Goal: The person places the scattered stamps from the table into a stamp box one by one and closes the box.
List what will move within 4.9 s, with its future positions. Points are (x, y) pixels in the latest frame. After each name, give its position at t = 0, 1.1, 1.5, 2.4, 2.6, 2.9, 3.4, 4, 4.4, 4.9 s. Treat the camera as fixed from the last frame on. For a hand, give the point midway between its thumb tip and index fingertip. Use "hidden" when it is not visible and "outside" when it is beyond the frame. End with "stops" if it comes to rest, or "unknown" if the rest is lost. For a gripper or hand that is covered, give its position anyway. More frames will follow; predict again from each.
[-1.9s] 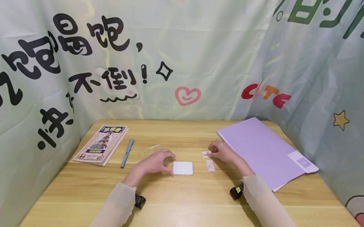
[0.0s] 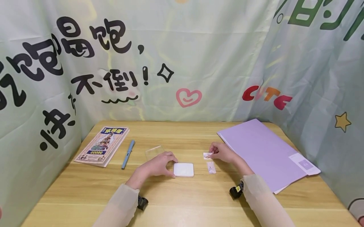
white stamp with orange picture: (208, 156) (207, 154) (205, 155) (192, 160) (189, 161) (186, 162) (181, 164) (180, 167) stops
right hand: (214, 155) (213, 154) (211, 155) (197, 160) (195, 161) (191, 162) (187, 164) stops

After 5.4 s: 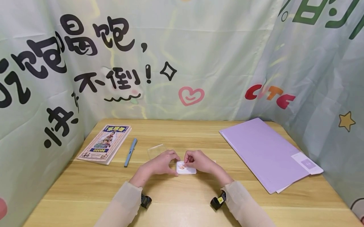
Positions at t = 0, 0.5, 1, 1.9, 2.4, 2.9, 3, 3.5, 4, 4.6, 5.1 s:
right hand: (187, 165) (188, 165) (188, 165) (189, 164) (196, 163) (208, 163) (210, 163) (218, 164) stops

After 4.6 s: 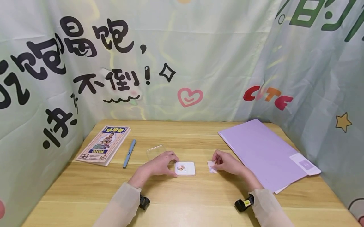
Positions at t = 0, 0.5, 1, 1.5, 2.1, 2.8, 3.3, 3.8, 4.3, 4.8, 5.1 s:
pink and purple stamp: (212, 167) (212, 167) (211, 167) (208, 166) (203, 167) (196, 166) (192, 167) stops
right hand: (217, 165) (216, 164) (215, 164) (215, 163) (209, 164) (201, 164) (198, 163) stops

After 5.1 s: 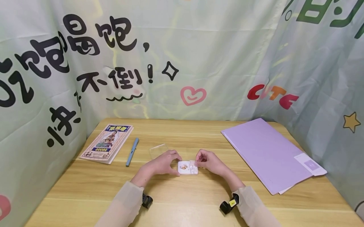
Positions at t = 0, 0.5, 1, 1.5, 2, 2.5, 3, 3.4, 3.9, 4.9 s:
right hand: (199, 164) (199, 163) (199, 164) (198, 164) (198, 164) (198, 165) (198, 165) (199, 163) (195, 156) (174, 147)

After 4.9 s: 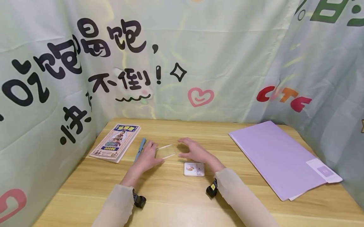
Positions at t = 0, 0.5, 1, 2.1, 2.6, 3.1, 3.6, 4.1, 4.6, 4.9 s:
clear plastic box lid: (165, 152) (165, 152) (166, 154) (178, 155) (187, 161) (194, 166) stops
left hand: (164, 153) (164, 155) (164, 157) (175, 157) (184, 163) (190, 168) (191, 169) stops
right hand: (181, 148) (174, 151) (174, 153) (187, 155) (197, 162) (202, 168) stops

